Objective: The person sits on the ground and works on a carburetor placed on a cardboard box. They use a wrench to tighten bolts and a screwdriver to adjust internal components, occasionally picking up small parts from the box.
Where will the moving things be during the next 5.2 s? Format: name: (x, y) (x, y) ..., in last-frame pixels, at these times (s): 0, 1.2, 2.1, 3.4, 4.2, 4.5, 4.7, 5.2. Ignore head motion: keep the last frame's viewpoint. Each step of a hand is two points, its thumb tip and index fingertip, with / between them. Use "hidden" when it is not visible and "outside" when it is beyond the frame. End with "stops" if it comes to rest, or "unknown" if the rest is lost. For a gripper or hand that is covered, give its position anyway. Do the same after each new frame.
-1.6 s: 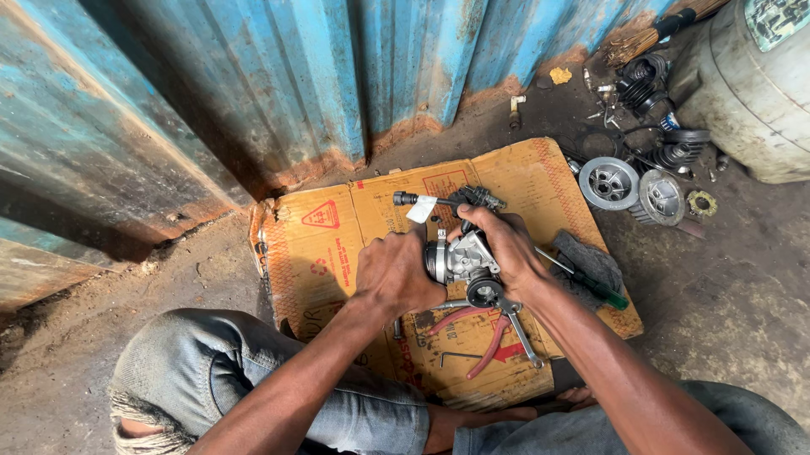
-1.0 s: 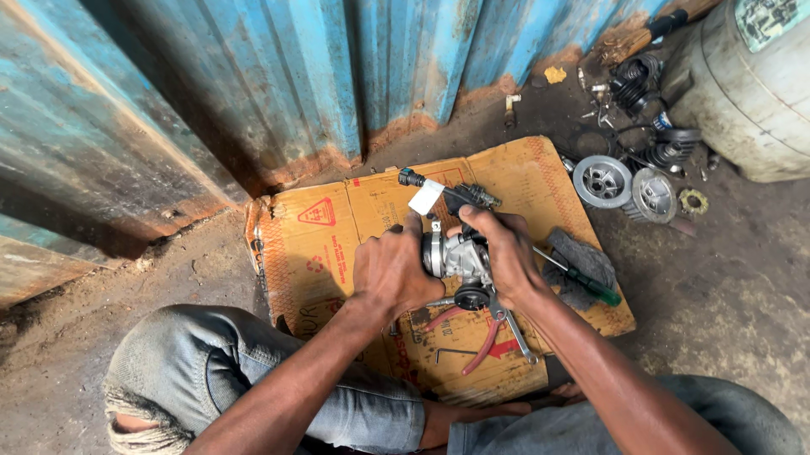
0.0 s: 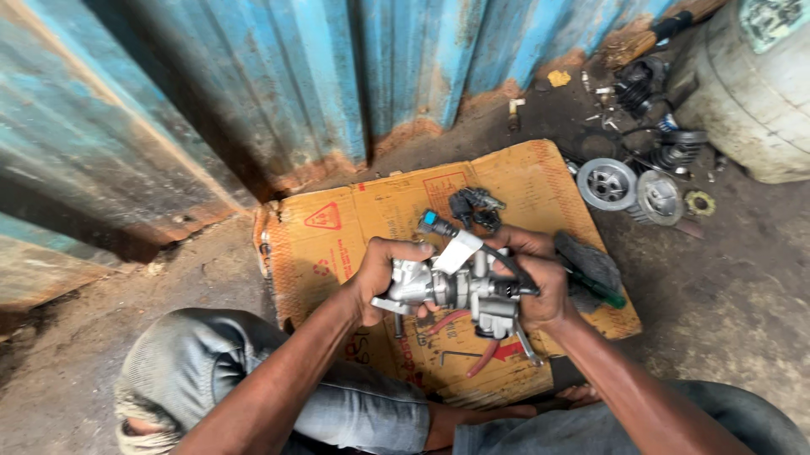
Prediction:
silver carburetor with black hose: (452, 287) (458, 285) (459, 278) (459, 281) (465, 291) (454, 260) (461, 240) (440, 249)
left hand: (426, 246)/(442, 270) (433, 250)/(450, 272) (424, 231)/(438, 253) (424, 241)/(447, 265) (447, 268)/(444, 281) (414, 189)/(436, 233) (407, 187)/(413, 217) (401, 207)/(442, 226)
right hand: (499, 261)/(488, 261) (511, 233)/(470, 248) (515, 249)/(476, 242) (512, 231)/(488, 248) (486, 258)/(476, 261) (507, 231)/(471, 234) (510, 212)/(478, 209) (470, 228)/(455, 220)

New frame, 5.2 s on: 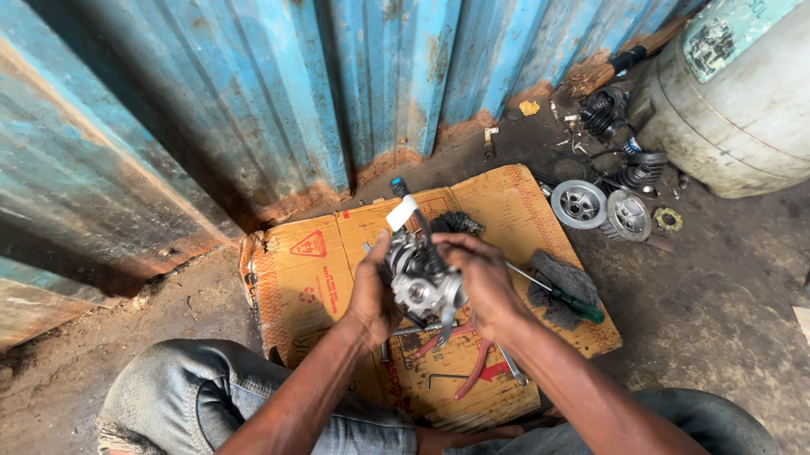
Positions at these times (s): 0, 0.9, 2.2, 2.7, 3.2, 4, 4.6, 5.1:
silver carburetor with black hose: (420, 276) (388, 279) (371, 270) (352, 269) (362, 269) (374, 276) (381, 280) (382, 281)
long silver ring wrench: (510, 361) (510, 361) (510, 361) (510, 361) (497, 356) (484, 364) stops
left hand: (381, 237)/(421, 253) (363, 234)/(412, 223) (346, 235)/(391, 222) (322, 240)/(366, 201) (333, 239)/(374, 204) (347, 242)/(379, 209) (355, 245)/(389, 217) (357, 243)/(391, 220)
right hand: (447, 254)/(434, 247) (429, 277)/(427, 271) (434, 269)/(427, 254) (462, 290)/(441, 270) (473, 289)/(467, 273) (419, 292)/(411, 281) (417, 301)/(415, 291) (419, 301)/(413, 290)

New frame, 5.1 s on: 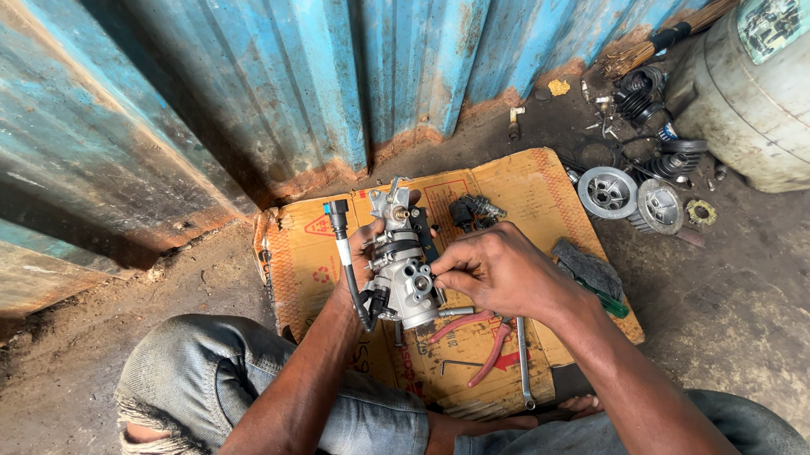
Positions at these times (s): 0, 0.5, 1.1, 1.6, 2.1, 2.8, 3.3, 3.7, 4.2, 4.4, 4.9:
left hand: (380, 221)/(414, 198) (376, 225)/(405, 215) (375, 213)/(407, 214) (369, 216)/(405, 201) (366, 216)/(396, 214) (374, 218)/(395, 217) stops
right hand: (443, 283)/(437, 271) (443, 283)/(447, 274) (437, 277)/(442, 271) (470, 276)/(441, 256) (457, 214)/(459, 192) (460, 225)/(462, 215) (460, 222)/(460, 208) (458, 219)/(464, 210) stops

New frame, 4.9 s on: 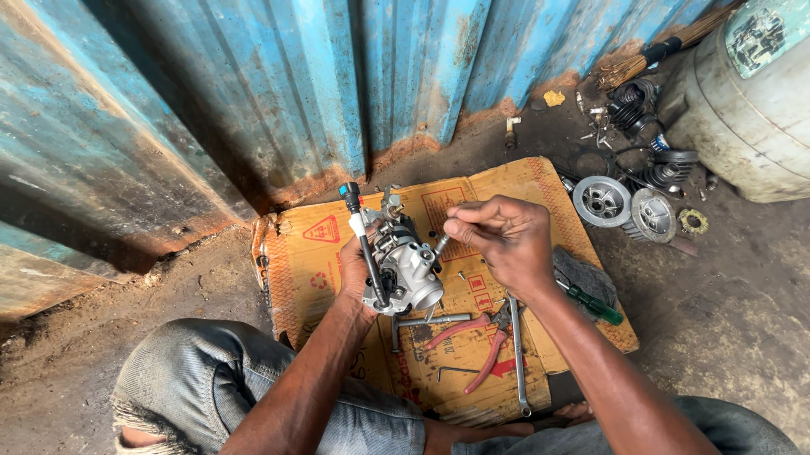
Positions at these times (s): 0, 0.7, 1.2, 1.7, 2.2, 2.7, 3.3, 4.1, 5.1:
short steel driver bit: (444, 240) (448, 242) (445, 243) (442, 240) (441, 240) (440, 238) (440, 240) (443, 244) (448, 267)
left hand: (376, 227)/(396, 226) (381, 225)/(397, 223) (379, 228)/(394, 227) (373, 227)/(396, 226) (370, 228)/(397, 227) (371, 226)/(400, 226) (371, 227)/(399, 227) (379, 228)/(401, 229) (385, 229)/(400, 243)
right hand: (454, 223)/(460, 221) (456, 226)/(464, 219) (452, 224)/(461, 219) (451, 223)/(455, 217) (447, 225)/(453, 217) (446, 225)/(454, 217) (449, 225)/(454, 221) (449, 229)/(455, 224) (461, 258)/(476, 257)

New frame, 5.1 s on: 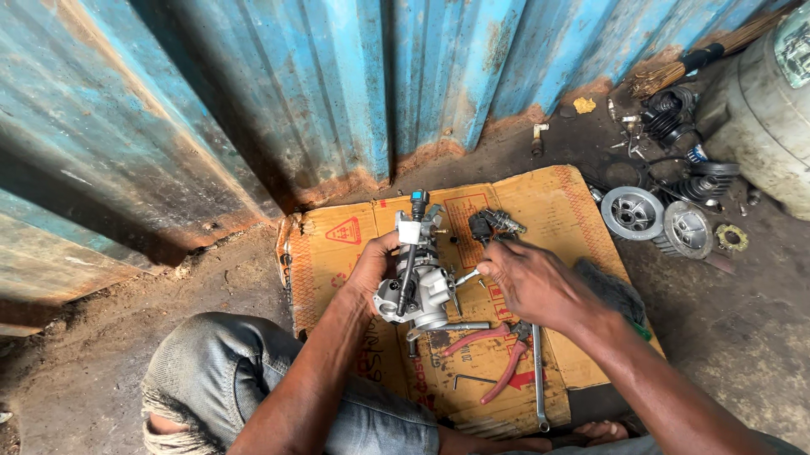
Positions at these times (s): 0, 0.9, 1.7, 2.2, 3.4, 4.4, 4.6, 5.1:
silver carburetor with black hose: (416, 274) (417, 275) (422, 263) (423, 267) (387, 274) (404, 261) (402, 257) (408, 252)
long silver ring wrench: (538, 369) (538, 369) (538, 369) (538, 369) (534, 333) (530, 256) (518, 249) (508, 239)
short steel driver bit: (470, 276) (465, 276) (458, 248) (462, 247) hidden (440, 246) (450, 247) (449, 250)
left hand: (407, 234)/(422, 249) (402, 226)/(411, 239) (393, 232)/(412, 237) (368, 220)/(373, 220) (389, 234)/(401, 214) (447, 256)/(431, 260) (455, 256)/(442, 260) (442, 264)/(448, 252)
right hand: (483, 267)/(499, 267) (475, 267)/(485, 272) (458, 252)/(465, 256) (458, 253)/(464, 259) (517, 285)/(530, 288) (488, 244)/(487, 241) (470, 242)/(467, 239) (453, 242)/(460, 247)

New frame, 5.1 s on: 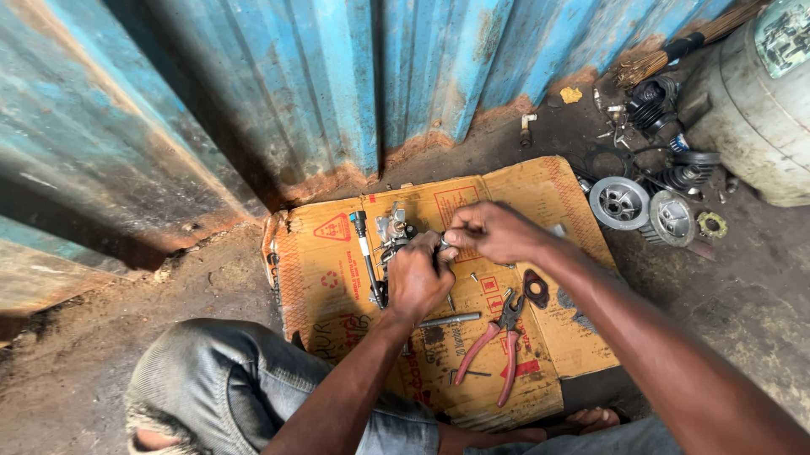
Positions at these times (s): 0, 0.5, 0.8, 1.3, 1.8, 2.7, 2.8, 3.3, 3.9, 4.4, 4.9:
silver carburetor with black hose: (397, 250) (401, 253) (401, 252) (396, 248) (398, 248) (408, 246) (411, 247) (410, 245) (416, 246) (425, 247) (428, 249)
long silver ring wrench: (502, 236) (489, 257) (504, 230) (483, 211) (496, 228) (513, 227) (507, 213) (481, 212) (491, 217) (504, 231) (509, 242)
left hand: (433, 261)/(438, 250) (437, 263)/(442, 245) (439, 261)/(444, 251) (428, 266)/(435, 248) (435, 259)/(435, 250) (435, 276)/(438, 248) (439, 274)/(445, 247) (442, 264)/(445, 260) (443, 263)/(443, 260) (454, 260)/(453, 250) (459, 275)/(463, 262)
right hand: (445, 240)/(452, 245) (450, 241)/(453, 255) (453, 238)/(457, 238) (453, 242)/(466, 236) (462, 237)/(475, 228) (473, 240)/(477, 240) (469, 244)/(478, 239) (460, 243)/(471, 225) (464, 242)/(474, 227) (474, 240)/(477, 223) (469, 270)/(464, 254)

